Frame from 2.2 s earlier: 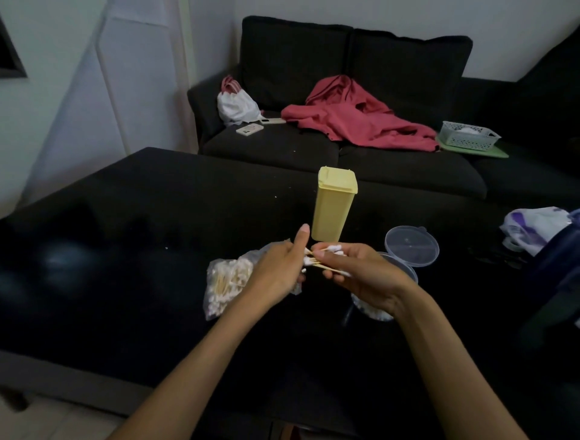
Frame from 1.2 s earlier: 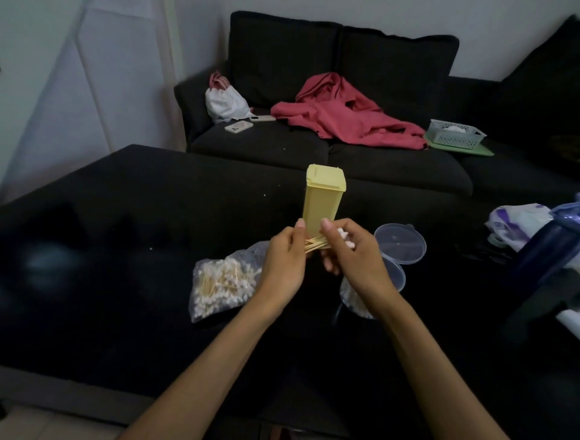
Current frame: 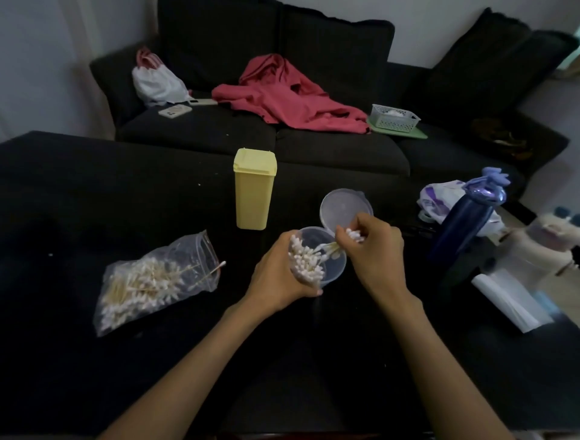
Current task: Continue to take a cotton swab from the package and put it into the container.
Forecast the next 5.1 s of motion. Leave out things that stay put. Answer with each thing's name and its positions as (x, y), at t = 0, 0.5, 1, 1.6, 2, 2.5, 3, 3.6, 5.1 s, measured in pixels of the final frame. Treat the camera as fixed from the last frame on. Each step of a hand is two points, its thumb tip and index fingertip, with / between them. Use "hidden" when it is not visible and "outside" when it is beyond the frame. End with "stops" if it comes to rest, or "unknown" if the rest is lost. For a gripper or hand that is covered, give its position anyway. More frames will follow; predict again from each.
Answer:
clear zip bag of cotton swabs: (156, 283) (156, 283) (156, 283) (156, 283) (156, 283) (156, 283) (156, 283) (165, 299) (177, 302)
clear round container with hinged lid: (316, 258) (307, 242) (301, 241) (295, 252) (282, 264) (279, 262) (249, 268) stops
bunch of cotton swabs: (337, 244) (323, 250) hidden hidden hidden hidden hidden hidden hidden
left hand: (326, 295)/(307, 236) (317, 270)/(293, 208) (309, 279)/(296, 214) (304, 289)/(293, 227) (299, 294)/(287, 246) (288, 295)/(257, 229) (147, 245)/(159, 218) (135, 313)/(160, 273) (136, 296)/(139, 294)
right hand: (339, 226)/(349, 239) (310, 242)/(318, 248) (321, 260)/(309, 233) (305, 263)/(298, 271) (281, 262)/(282, 283) (287, 258)/(284, 261) (271, 222)/(263, 220) (201, 309)/(211, 308) (211, 302)/(220, 313)

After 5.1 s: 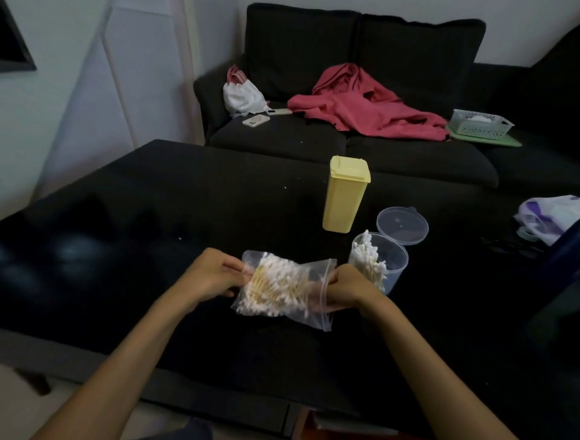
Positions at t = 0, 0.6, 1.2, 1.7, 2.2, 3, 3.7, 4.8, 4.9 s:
clear zip bag of cotton swabs: (283, 289) (284, 293) (285, 284) (293, 300) (293, 299) (292, 298) (293, 280) (308, 282) (307, 281)
bunch of cotton swabs: hidden hidden hidden hidden hidden (322, 279) (321, 257) (337, 245) (337, 245)
left hand: (251, 279)/(254, 277) (273, 285)/(269, 260) (270, 273)/(272, 258) (290, 276)/(297, 269) (283, 269)/(294, 271) (292, 279)/(297, 269) (288, 267)/(292, 260) (309, 272)/(311, 265) (309, 269)/(310, 263)
right hand: (309, 293)/(317, 304) (323, 292)/(318, 295) (300, 266)/(302, 273) (297, 283)/(308, 287) (303, 285)/(304, 285) (319, 283)/(313, 278) (319, 254)/(315, 246) (342, 234)/(342, 227) (345, 233)/(345, 227)

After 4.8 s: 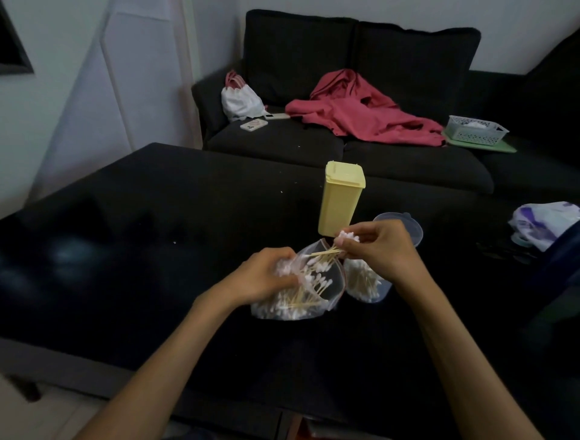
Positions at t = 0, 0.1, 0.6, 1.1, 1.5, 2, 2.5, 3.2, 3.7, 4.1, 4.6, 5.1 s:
clear zip bag of cotton swabs: (302, 288) (301, 286) (284, 287) (266, 279) stops
clear round container with hinged lid: (368, 280) (368, 280) (368, 280) (376, 270) (384, 278) (384, 278) (384, 278) (375, 272) (379, 272) stops
bunch of cotton swabs: (332, 250) (332, 250) (359, 233) (413, 242) (405, 242) (411, 238) (400, 246) (386, 261) (380, 273) (383, 275) (382, 276) hidden
left hand: (303, 277)/(305, 270) (303, 275)/(304, 269) (294, 273)/(282, 255) (380, 266)/(351, 211) (400, 225)/(409, 259) (402, 238)/(392, 269) (391, 230)/(391, 267) (371, 273)/(364, 238) (375, 272)/(365, 237) (379, 271)/(369, 239) (378, 271)/(369, 235) (380, 274)/(380, 246)
right hand: (336, 240)/(337, 233) (340, 239)/(339, 232) (368, 225)/(367, 219) (419, 235)/(417, 228) (415, 234)/(409, 229) (419, 242)/(401, 229) (407, 244)/(400, 240) (383, 263)/(378, 258) (386, 271)/(375, 269) (389, 261)/(377, 271) (388, 263)/(380, 272) (387, 262)/(378, 267)

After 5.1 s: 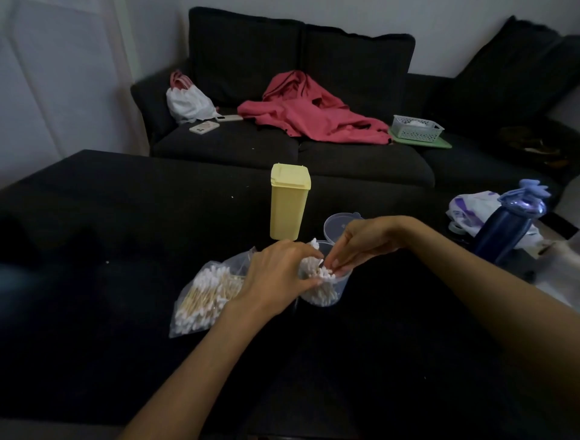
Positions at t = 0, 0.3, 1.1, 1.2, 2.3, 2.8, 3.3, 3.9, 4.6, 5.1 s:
clear zip bag of cotton swabs: (208, 294) (208, 294) (229, 303) (229, 305) (237, 318) (236, 317) (228, 311) (225, 312) (241, 306) (240, 307)
left hand: (326, 276)/(325, 247) (307, 269)/(312, 246) (216, 311)/(237, 270) (212, 314)/(235, 281) (233, 328)/(235, 291) (235, 341)/(236, 294) (227, 319)/(228, 286) (224, 321)/(224, 289) (239, 329)/(243, 283) (234, 325)/(241, 281)
right hand: (333, 262)/(326, 268) (336, 256)/(332, 258) (247, 287)/(247, 290) (251, 280)/(242, 283) (259, 319)/(256, 316) (243, 305)/(240, 301) (266, 312)/(257, 287) (253, 316)/(256, 316) (251, 293)/(253, 295) (252, 287)/(256, 295)

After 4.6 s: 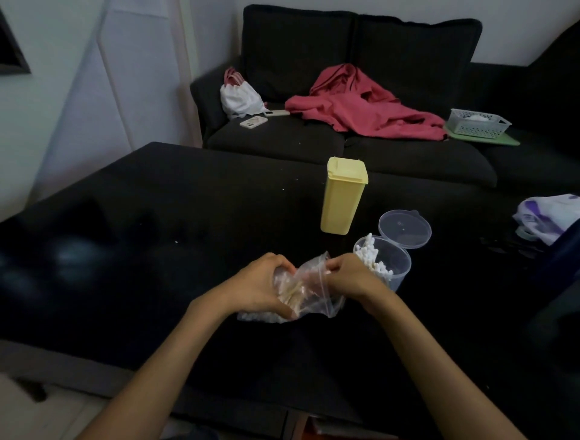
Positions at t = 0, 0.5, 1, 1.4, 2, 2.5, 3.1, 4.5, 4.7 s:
clear zip bag of cotton swabs: (299, 292) (298, 292) (305, 274) (307, 274) (309, 265) (314, 265) (308, 270) stops
bunch of cotton swabs: hidden hidden (330, 260) (330, 259) (339, 232) (353, 218) (394, 215) (384, 230) (387, 233)
left hand: (296, 313)/(299, 270) (291, 309)/(298, 269) (304, 289)/(299, 250) (305, 292)/(299, 252) (307, 287)/(302, 249) (309, 284)/(302, 248) (319, 209)/(323, 209) (390, 212)/(389, 227) (389, 215)/(389, 229)
right hand: (307, 281)/(308, 283) (309, 275)/(311, 283) (319, 263)/(317, 264) (324, 258)/(320, 254) (337, 229)/(336, 224) (360, 212)/(358, 205) (407, 209)/(408, 203) (395, 226)/(391, 221) (403, 213)/(387, 220)

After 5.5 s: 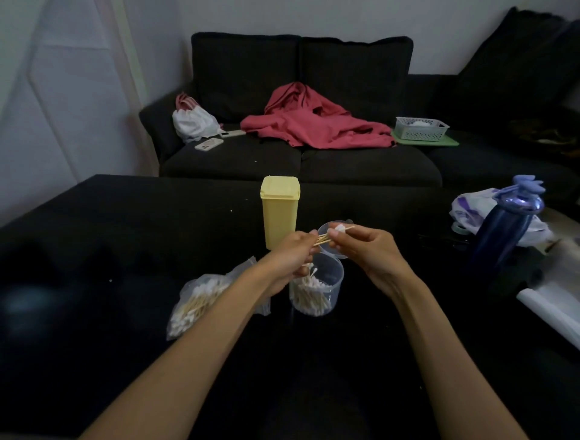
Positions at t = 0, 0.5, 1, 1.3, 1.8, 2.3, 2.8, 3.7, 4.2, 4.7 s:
clear zip bag of cotton swabs: (207, 298) (207, 298) (207, 298) (207, 298) (207, 298) (207, 298) (207, 298) (196, 306) (205, 319) (206, 321)
bunch of cotton swabs: (326, 237) (327, 247) (328, 266) (329, 274) (322, 284) hidden hidden hidden hidden hidden
left hand: (317, 229)/(326, 245) (324, 235)/(326, 249) (311, 288)/(311, 262) (310, 282)/(310, 261) (311, 284)/(308, 267) (314, 286)/(322, 269) (317, 293)/(326, 271) (198, 299)/(208, 275) (201, 313)/(216, 303) (197, 314)/(212, 300)
right hand: (327, 233)/(325, 230) (334, 245)/(332, 242) (327, 259)/(324, 255) (326, 268)/(321, 265) (327, 280)/(325, 278) (329, 283)/(324, 286) (328, 280)/(327, 282) (243, 293)/(257, 282) (261, 312)/(258, 315) (268, 309)/(265, 311)

